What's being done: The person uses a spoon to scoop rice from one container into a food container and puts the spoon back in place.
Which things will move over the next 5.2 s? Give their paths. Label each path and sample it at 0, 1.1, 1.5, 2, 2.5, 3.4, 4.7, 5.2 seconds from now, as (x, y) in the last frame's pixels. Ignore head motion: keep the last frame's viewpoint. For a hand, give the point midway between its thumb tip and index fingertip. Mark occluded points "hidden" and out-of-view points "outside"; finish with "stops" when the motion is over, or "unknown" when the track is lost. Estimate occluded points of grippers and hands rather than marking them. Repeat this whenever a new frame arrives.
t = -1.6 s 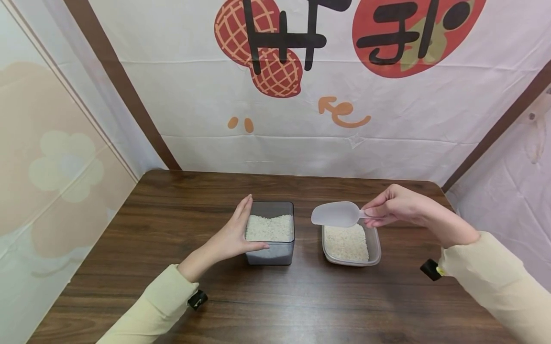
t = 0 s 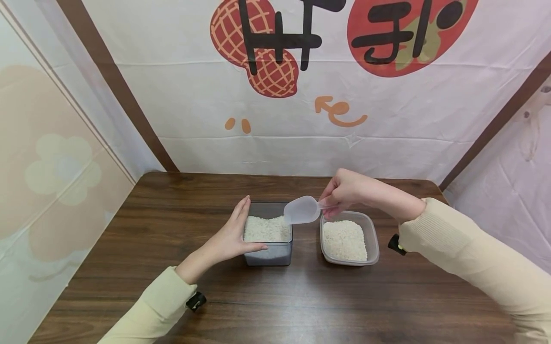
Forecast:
translucent plastic scoop: (305, 210) (288, 210) (284, 209) (281, 211) (278, 217) (274, 223) (275, 228) (272, 230)
right hand: (309, 207) (291, 197) (278, 195) (268, 202) (267, 213) (272, 219) (270, 225) (269, 225)

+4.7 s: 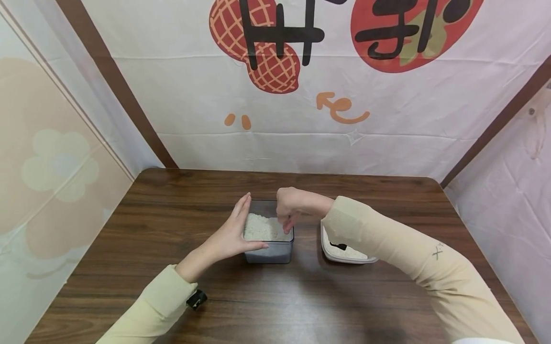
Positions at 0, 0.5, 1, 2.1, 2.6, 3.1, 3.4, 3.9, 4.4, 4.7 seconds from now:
translucent plastic scoop: (275, 226) (273, 229) (270, 229) (268, 229) (270, 227) (273, 225) (274, 223) (275, 219) (277, 214) (282, 214)
right hand: (270, 223) (269, 224) (267, 226) (265, 225) (269, 222) (276, 219) (279, 220) (283, 216) (289, 211) (293, 211)

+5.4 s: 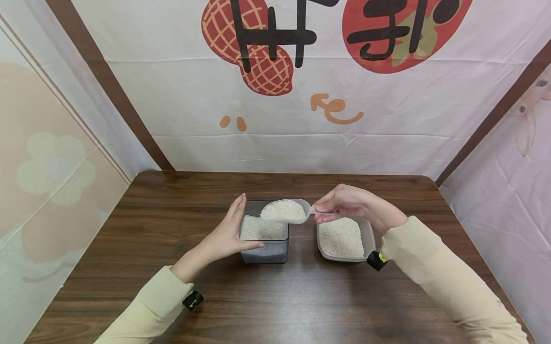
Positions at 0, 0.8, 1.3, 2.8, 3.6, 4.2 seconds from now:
translucent plastic scoop: (290, 211) (313, 209) (327, 209) (358, 228) (363, 235) (367, 237)
right hand: (303, 210) (327, 212) (342, 213) (372, 233) (374, 239) (377, 239)

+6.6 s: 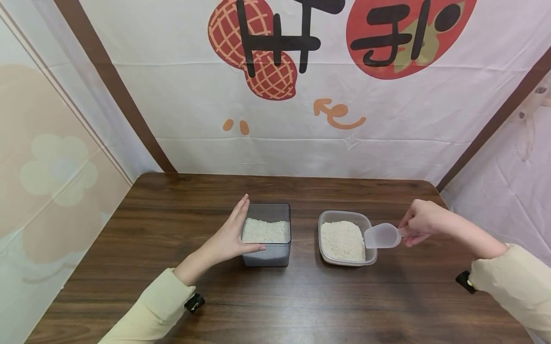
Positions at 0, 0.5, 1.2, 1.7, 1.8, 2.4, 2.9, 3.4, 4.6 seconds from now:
translucent plastic scoop: (384, 236) (378, 227) (361, 218) (346, 211) (343, 211) (321, 209) (303, 215) (290, 218) hidden
right hand: (387, 235) (381, 227) (366, 216) (353, 210) (350, 209) (330, 208) (311, 215) (296, 218) unknown

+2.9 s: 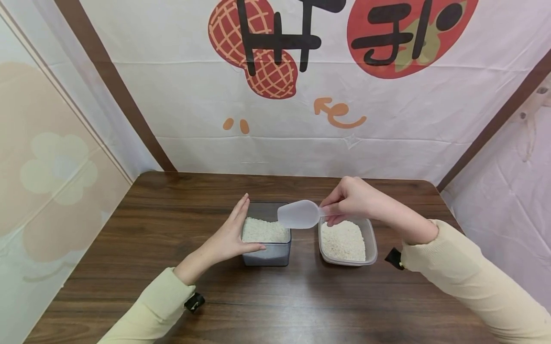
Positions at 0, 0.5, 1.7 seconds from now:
translucent plastic scoop: (303, 214) (290, 217) hidden
right hand: (311, 214) (296, 218) unknown

